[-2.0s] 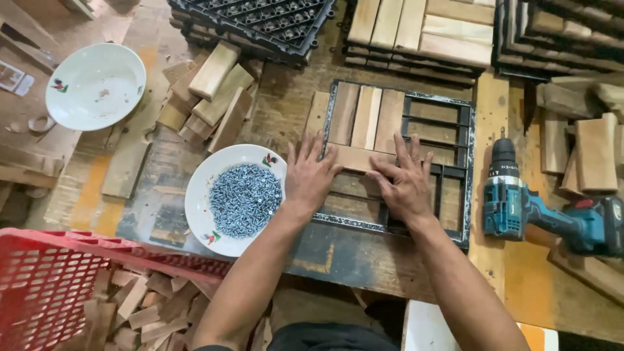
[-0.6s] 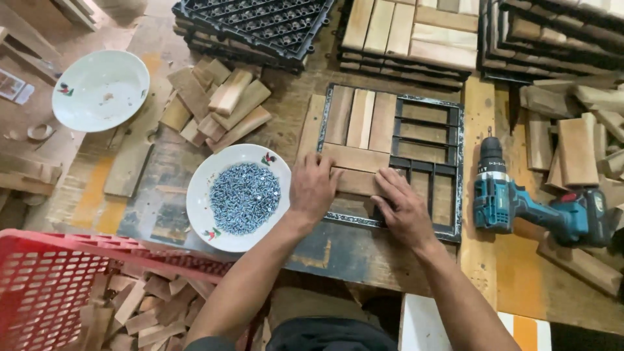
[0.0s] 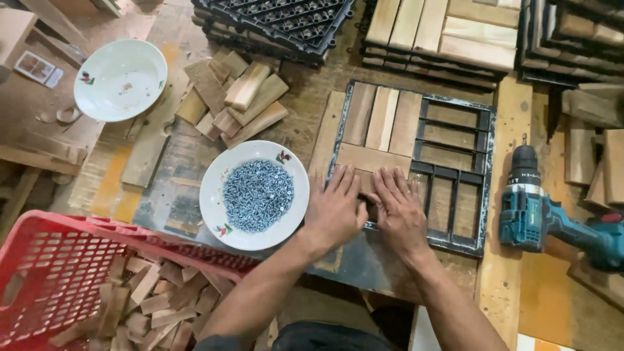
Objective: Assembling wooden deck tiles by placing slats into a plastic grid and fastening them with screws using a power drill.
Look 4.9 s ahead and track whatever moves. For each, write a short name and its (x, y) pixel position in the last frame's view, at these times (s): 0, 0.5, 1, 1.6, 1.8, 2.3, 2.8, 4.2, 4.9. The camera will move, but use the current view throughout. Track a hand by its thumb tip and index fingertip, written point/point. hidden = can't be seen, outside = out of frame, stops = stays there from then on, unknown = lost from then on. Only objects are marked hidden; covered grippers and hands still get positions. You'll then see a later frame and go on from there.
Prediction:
reddish wooden slat with pale edge: (248, 86) (271, 91) (362, 208) (366, 210) (365, 209) (356, 208) stops
yellowish wooden slat: (259, 98) (259, 98) (259, 98) (259, 98) (259, 98) (262, 96) (409, 187) (419, 197) (420, 206)
dark-streaked wooden slat: (230, 119) (230, 119) (230, 119) (230, 119) (230, 119) (230, 119) (230, 119) (278, 145) (459, 211)
left hand: (364, 205)/(360, 174) (271, 99)/(261, 91) (359, 214)/(355, 185) (373, 246)/(361, 196) (366, 251)/(361, 195) (268, 109)/(248, 96) (391, 195)/(379, 183) (330, 142)/(311, 111) (428, 200)/(425, 180)
right hand: (369, 196)/(374, 173) (370, 198)/(382, 170) (372, 221)/(372, 198) (364, 237)/(388, 199) (358, 234)/(383, 194) (341, 195)/(360, 158) (417, 211)/(429, 184) (389, 241)/(405, 195) (432, 234)/(471, 209)

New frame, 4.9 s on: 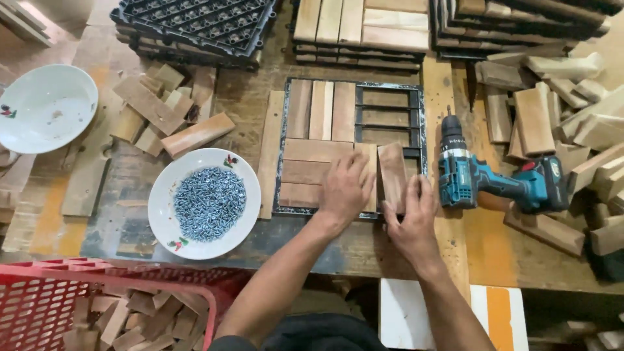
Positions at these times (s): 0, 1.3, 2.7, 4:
orange-brown wooden slat: (198, 135) (198, 135) (414, 183) (410, 174)
left hand: (374, 174)/(369, 157) (289, 138)/(291, 116) (405, 156)/(400, 136) (413, 167)/(404, 144)
right hand: (383, 205)/(412, 175) (358, 142)/(377, 117) (402, 222)/(410, 203) (404, 214)/(404, 190)

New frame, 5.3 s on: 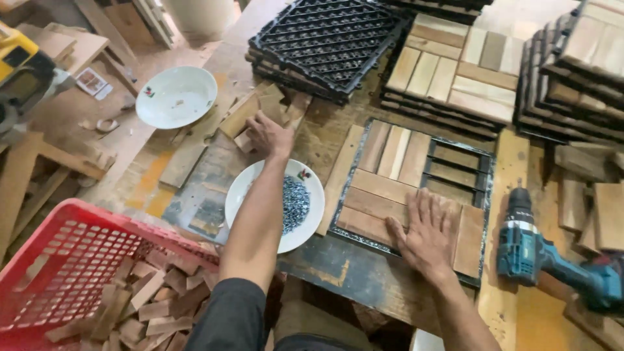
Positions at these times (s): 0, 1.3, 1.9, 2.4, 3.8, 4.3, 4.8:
grey-brown wooden slat: (270, 109) (451, 188) (456, 187) (463, 185) stops
pale pink and cream wooden slat: (264, 128) (264, 128) (264, 128) (264, 128) (389, 144) (459, 173) (465, 170)
left hand: (294, 125)/(261, 116) (438, 206)/(434, 181) (419, 224)/(431, 195) (436, 228)/(433, 190) (383, 157)/(381, 148) (458, 169)/(460, 169) (491, 188)/(478, 176)
right hand: (389, 217)/(410, 192) (461, 211)/(454, 187) (427, 207)/(448, 190) (516, 122)/(553, 96) (434, 216)/(461, 202) (451, 224)/(461, 215) (452, 223)/(462, 214)

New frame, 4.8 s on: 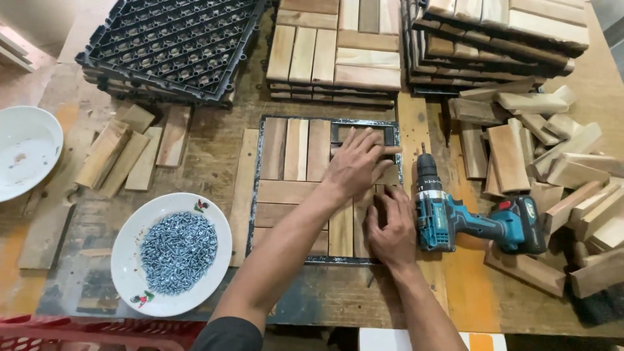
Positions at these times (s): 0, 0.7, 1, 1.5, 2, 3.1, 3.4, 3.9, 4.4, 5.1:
pale pink and cream wooden slat: (369, 151) (365, 153) (362, 154) (353, 150) stops
golden-brown wooden slat: (102, 154) (102, 154) (102, 154) (94, 159) (262, 150) (346, 154) (366, 126) (358, 127) (359, 132) (362, 132)
left hand: (397, 162)/(384, 151) (397, 177)/(389, 142) (383, 192)/(374, 155) (148, 140)/(104, 121) (275, 170)/(254, 122) (347, 160)/(352, 148) (351, 143)/(337, 114) (355, 151)/(344, 116) (361, 152)/(344, 118) (366, 176)/(346, 134)
right hand: (371, 207)/(378, 196) (373, 208)/(378, 197) (372, 207)/(383, 192) (363, 207)/(374, 186) (329, 208)/(339, 176) (356, 170)/(365, 143) (377, 140)/(380, 127) (384, 143)/(371, 134) (362, 153)/(370, 130) (376, 45)/outside

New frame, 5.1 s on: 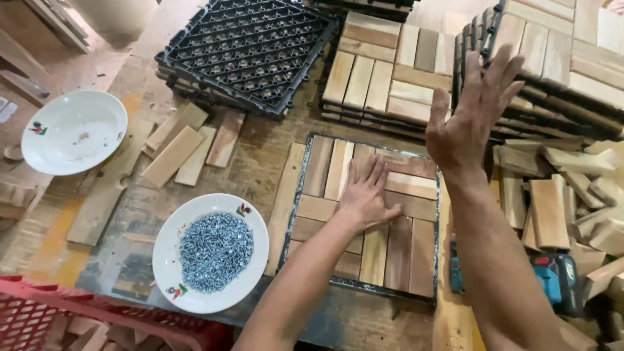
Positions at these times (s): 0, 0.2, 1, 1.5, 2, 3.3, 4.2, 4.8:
black plastic lattice grid: (248, 50) (248, 50) (248, 50) (248, 50) (248, 50) (248, 50) (275, 79) (370, 189)
teal cordless drill: (507, 275) (507, 275) (507, 275) (507, 275) (507, 275) (507, 275) (507, 275) (501, 261)
left hand: (403, 206)/(388, 162) (408, 207)/(389, 162) (383, 187)/(366, 153) (382, 186)/(367, 152) (382, 188)/(388, 162) (321, 195)/(319, 175) (246, 138)/(244, 125) (298, 193)/(305, 185)
right hand: (441, 88)/(474, 47) (447, 66)/(496, 34) (392, 162)/(400, 151) (385, 174)/(389, 153) (382, 182)/(389, 161) (321, 176)/(324, 162) (330, 178)/(337, 173) (512, 287)/(510, 255)

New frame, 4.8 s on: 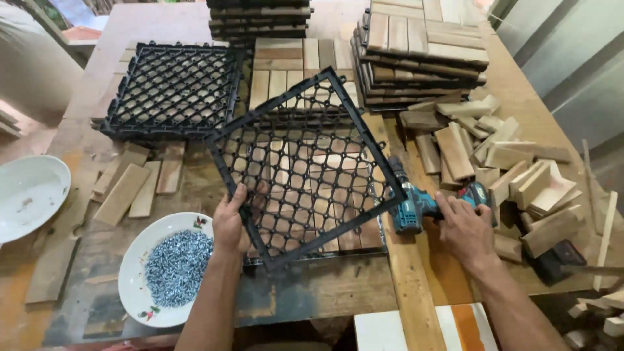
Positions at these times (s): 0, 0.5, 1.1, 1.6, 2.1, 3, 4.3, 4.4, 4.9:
black plastic lattice grid: (305, 168) (326, 215) (312, 206) (308, 194) (307, 190) (309, 187) (312, 187) (316, 194) (314, 193)
teal cordless drill: (436, 203) (444, 199) (451, 204) stops
left hand: (242, 185)/(250, 180) (263, 176)/(265, 178) (337, 263)/(314, 199) (321, 252)/(310, 211) (320, 246)/(291, 192) (256, 189)/(243, 186) (286, 157)/(266, 144) (291, 162)/(268, 147) (290, 156)/(265, 143)
right hand: (447, 219)/(438, 194) (454, 194)/(456, 161) (375, 273)/(375, 235) (371, 258)/(372, 235) (362, 251)/(382, 212) (319, 217)/(329, 188) (288, 191)/(288, 160) (306, 162)/(306, 140) (324, 148)/(345, 129)

